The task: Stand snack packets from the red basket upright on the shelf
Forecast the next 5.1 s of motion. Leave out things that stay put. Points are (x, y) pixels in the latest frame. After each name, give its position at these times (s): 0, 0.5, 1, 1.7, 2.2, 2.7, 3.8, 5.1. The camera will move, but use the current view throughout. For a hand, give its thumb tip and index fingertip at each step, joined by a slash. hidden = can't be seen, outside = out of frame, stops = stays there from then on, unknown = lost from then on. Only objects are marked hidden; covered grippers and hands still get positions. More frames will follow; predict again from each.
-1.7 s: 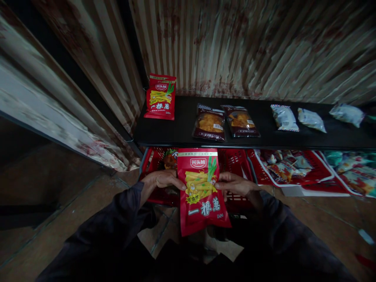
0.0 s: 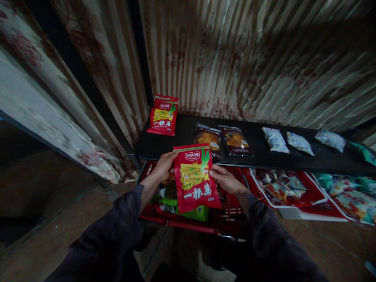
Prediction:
red snack packet: (195, 177) (193, 165) (195, 162) (199, 161) (201, 163) (197, 173) (180, 154) (185, 161)
left hand: (183, 152)/(181, 156) (181, 156)/(179, 156) (186, 160)/(188, 156) (191, 161)/(188, 151) (191, 164)/(191, 156) (193, 162)/(199, 170) (167, 156)/(176, 152) (173, 149)/(182, 149)
right hand: (208, 173)/(205, 171) (207, 164)/(206, 162) (208, 161)/(209, 160) (211, 160)/(211, 159) (206, 160)/(207, 162) (198, 165)/(200, 167) (197, 169)/(195, 169) (200, 168)/(197, 165)

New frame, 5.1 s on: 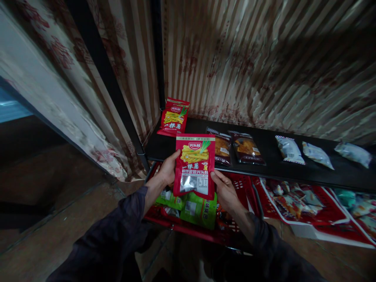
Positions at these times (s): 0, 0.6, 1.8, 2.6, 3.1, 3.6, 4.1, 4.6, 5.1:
red snack packet: (194, 164) (197, 164) (204, 158) (203, 154) (210, 164) (214, 163) (210, 162) (198, 153) (190, 147)
left hand: (182, 151)/(191, 152) (185, 155)/(190, 154) (193, 159)/(194, 158) (193, 154)/(195, 155) (205, 169)/(207, 161) (202, 167)/(205, 163) (197, 163)/(194, 153) (188, 152)/(185, 153) (180, 148)/(180, 149)
right hand: (210, 172)/(206, 169) (213, 170)/(209, 167) (220, 166)/(222, 160) (210, 174)/(212, 157) (209, 181)/(211, 159) (214, 173)/(213, 167) (219, 166)/(212, 165) (203, 164)/(203, 158) (191, 168)/(195, 157)

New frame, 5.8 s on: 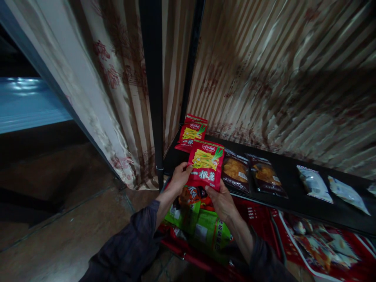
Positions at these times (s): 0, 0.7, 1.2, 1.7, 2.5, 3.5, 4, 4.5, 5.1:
red snack packet: (205, 164) (195, 144) stops
red snack packet: hidden hidden hidden hidden hidden hidden (221, 206) (221, 206) (223, 215)
left hand: (193, 166)/(194, 167) (184, 159)/(184, 146) (182, 159)/(183, 148) (181, 160)/(181, 148) (184, 164)/(184, 152) (191, 173)/(198, 175) unknown
right hand: (205, 186)/(210, 173) (195, 163)/(201, 155) (193, 160)/(199, 151) (192, 159)/(196, 152) (195, 163)/(199, 150) (205, 188)/(200, 179) (237, 223)/(231, 216) unknown

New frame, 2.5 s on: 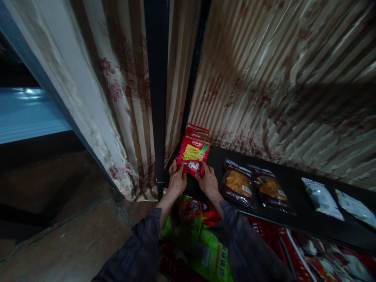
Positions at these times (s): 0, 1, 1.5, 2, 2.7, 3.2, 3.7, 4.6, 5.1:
red snack packet: hidden hidden (224, 222) (224, 222) (228, 235) (229, 235) (223, 220) stops
green snack packet: (211, 254) (211, 254) (211, 254) (224, 253) (216, 256) outside stops
left hand: (185, 176)/(185, 163) (193, 187)/(201, 190) unknown
right hand: (197, 175)/(201, 161) (208, 203)/(203, 193) (243, 243)/(237, 234) unknown

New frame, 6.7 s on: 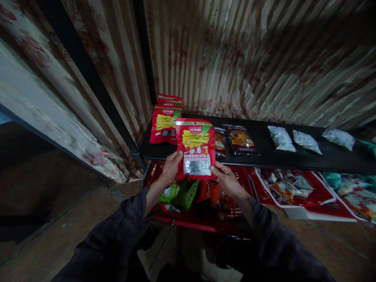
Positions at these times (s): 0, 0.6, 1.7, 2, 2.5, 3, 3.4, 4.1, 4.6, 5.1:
red snack packet: (196, 150) (197, 148) (200, 148) (208, 153) (209, 150) (211, 151) (202, 155) (201, 159) (200, 166) (200, 167)
left hand: (185, 151)/(186, 156) (189, 156)/(193, 159) (196, 166)/(201, 157) (202, 169)/(207, 153) (205, 171)/(203, 150) (209, 174)/(201, 152) (192, 155)/(181, 144) (189, 156)/(188, 157) (187, 154)/(188, 159) (184, 154)/(182, 165)
right hand: (210, 167)/(206, 162) (212, 165)/(209, 159) (216, 169)/(212, 157) (218, 174)/(215, 157) (221, 186)/(209, 158) (219, 175)/(211, 167) (218, 167)/(207, 168) (216, 161)/(212, 160) (216, 162)/(212, 163) (216, 162)/(212, 168)

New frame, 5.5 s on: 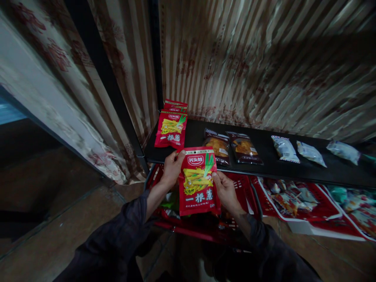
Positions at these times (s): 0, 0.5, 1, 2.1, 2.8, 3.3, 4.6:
red snack packet: (198, 181) (195, 183) (198, 174) (193, 167) (183, 152) (191, 142) (170, 136)
left hand: (186, 152)/(186, 156) (183, 148)/(181, 156) (188, 160)/(188, 162) (185, 163)/(189, 166) (176, 148)/(178, 152) (180, 155)/(181, 153) (160, 148)/(158, 139)
right hand: (212, 173)/(207, 176) (209, 176)/(204, 178) (213, 169)/(208, 173) (212, 147)/(211, 154) (194, 173)/(194, 170) (199, 165)/(200, 165) (177, 151)/(178, 151)

